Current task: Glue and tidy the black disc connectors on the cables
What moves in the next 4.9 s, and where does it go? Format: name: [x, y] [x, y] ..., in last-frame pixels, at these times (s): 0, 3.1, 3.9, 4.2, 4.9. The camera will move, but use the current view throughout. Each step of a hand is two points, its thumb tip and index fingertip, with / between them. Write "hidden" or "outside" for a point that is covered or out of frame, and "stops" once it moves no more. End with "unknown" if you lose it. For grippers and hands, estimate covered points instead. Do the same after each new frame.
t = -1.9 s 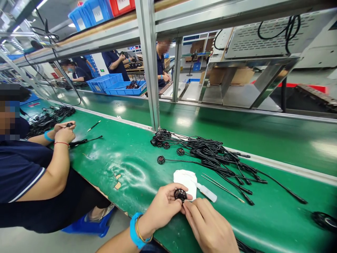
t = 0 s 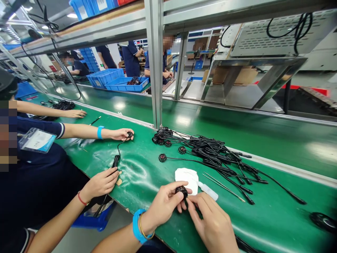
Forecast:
small translucent glue bottle: [209, 191] [209, 191] [221, 191] [231, 185] [230, 185]
left hand: [186, 192]/[190, 183] [190, 209]/[193, 195] [188, 206]/[186, 181] [191, 198]/[188, 179] [190, 203]/[197, 194]

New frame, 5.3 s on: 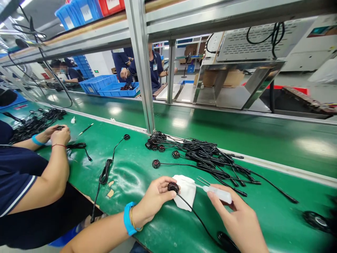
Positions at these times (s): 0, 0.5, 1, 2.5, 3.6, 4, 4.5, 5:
black disc connector with cable: [173, 188] [173, 187] [173, 187] [175, 191] [177, 198] [178, 198] [179, 194] [176, 198]
small translucent glue bottle: [219, 194] [218, 196] [221, 199] [206, 200] stops
long metal tweezers: [210, 185] [210, 185] [210, 185] [210, 185] [210, 185] [210, 185] [210, 185] [209, 202]
left hand: [180, 193]/[177, 183] [180, 192]/[177, 182] [180, 193]/[176, 182] [181, 198]/[178, 186] [182, 208]/[183, 195] [180, 207]/[185, 196] [187, 207]/[183, 190] [186, 210]/[185, 195]
right hand: [210, 193]/[212, 189] [210, 195]/[214, 192] [212, 199]/[212, 195] [199, 203]/[200, 195] [188, 210]/[186, 211] [188, 209]/[190, 214] unknown

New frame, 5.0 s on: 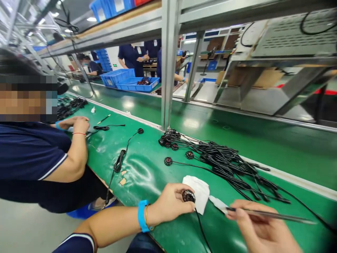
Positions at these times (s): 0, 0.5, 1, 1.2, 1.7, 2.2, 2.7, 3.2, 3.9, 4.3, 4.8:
long metal tweezers: [230, 211] [224, 226] [209, 213] [238, 219] [221, 223] [208, 214] [221, 221] [239, 227] [258, 201] [242, 205] [242, 205]
left hand: [199, 211]/[198, 196] [198, 212]/[198, 199] [194, 213]/[197, 206] [195, 213]/[198, 203] [195, 213]/[198, 204] [194, 214]/[196, 207] [195, 213]/[198, 204] [195, 214]/[196, 203] [194, 213]/[196, 201] [196, 209]/[195, 195] [197, 210]/[203, 202]

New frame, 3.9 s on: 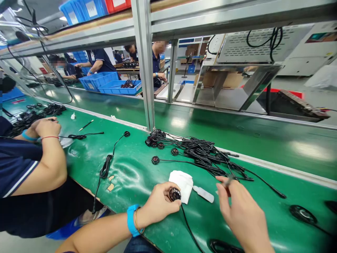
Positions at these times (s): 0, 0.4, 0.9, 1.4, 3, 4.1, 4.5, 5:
black disc connector with cable: [175, 195] [174, 191] [178, 193] [165, 208] [161, 210] stops
black disc connector with cable: [155, 160] [155, 160] [155, 160] [155, 160] [175, 187] [173, 189] [176, 189] [178, 188]
long metal tweezers: [227, 183] [217, 189] stops
left hand: [181, 205]/[182, 194] [181, 201]/[180, 188] [182, 201]/[186, 193] [159, 173]/[163, 165] [177, 203]/[179, 183] [174, 193]/[184, 182] [176, 192]/[185, 183] [180, 191]/[186, 182]
right hand: [219, 189]/[217, 184] [203, 193]/[204, 191] [188, 206]/[188, 209] [177, 212]/[176, 214] [203, 214]/[201, 198] [187, 203]/[184, 199] [186, 201]/[182, 201] [186, 196]/[185, 202]

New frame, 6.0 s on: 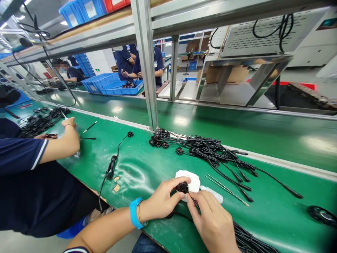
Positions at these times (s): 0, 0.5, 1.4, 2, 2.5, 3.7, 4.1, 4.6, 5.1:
black disc connector with cable: [182, 188] [180, 187] [181, 188] [181, 187] [180, 188] [178, 195] [180, 190] stops
small translucent glue bottle: [213, 195] [213, 195] [213, 195] [213, 195] [213, 195] [219, 192] [228, 187] [223, 189] [226, 188]
left hand: [186, 195]/[193, 180] [185, 195]/[190, 177] [188, 196]/[189, 180] [187, 195]/[189, 180] [186, 195]/[187, 183] [185, 203]/[182, 181] [187, 197]/[185, 185] [185, 193]/[185, 185] [185, 193]/[183, 183]
right hand: [190, 198]/[189, 198] [189, 198]/[187, 197] [191, 196]/[188, 195] [192, 197]/[188, 195] [190, 198]/[188, 197] [212, 191]/[209, 185] [220, 184]/[217, 181] [212, 187]/[212, 184] [216, 187]/[215, 183]

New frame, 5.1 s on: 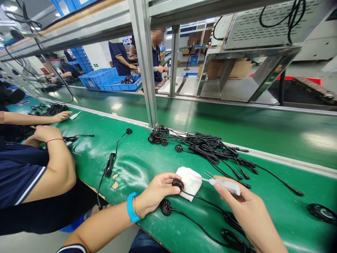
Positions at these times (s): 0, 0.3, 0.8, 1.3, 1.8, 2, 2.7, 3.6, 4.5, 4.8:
small translucent glue bottle: [225, 186] [224, 187] [229, 192] [221, 197] [235, 192] [222, 189] [213, 190] stops
long metal tweezers: [216, 179] [216, 179] [216, 179] [216, 179] [216, 179] [216, 179] [216, 179] [216, 179] [216, 179] [224, 186]
left hand: [184, 191]/[182, 181] [185, 192]/[183, 181] [184, 190]/[181, 179] [184, 190]/[180, 179] [184, 190]/[180, 179] [185, 192]/[181, 181] [185, 193]/[182, 183] [178, 198]/[185, 189] [187, 196]/[185, 180] [186, 196]/[184, 184]
right hand: [216, 185]/[215, 181] [214, 186]/[215, 182] [217, 191]/[215, 187] [210, 197]/[208, 192] [221, 190]/[220, 184] [215, 189]/[215, 182] [190, 199]/[189, 196] [188, 200]/[187, 200] [194, 196]/[194, 200] [229, 186]/[230, 190]

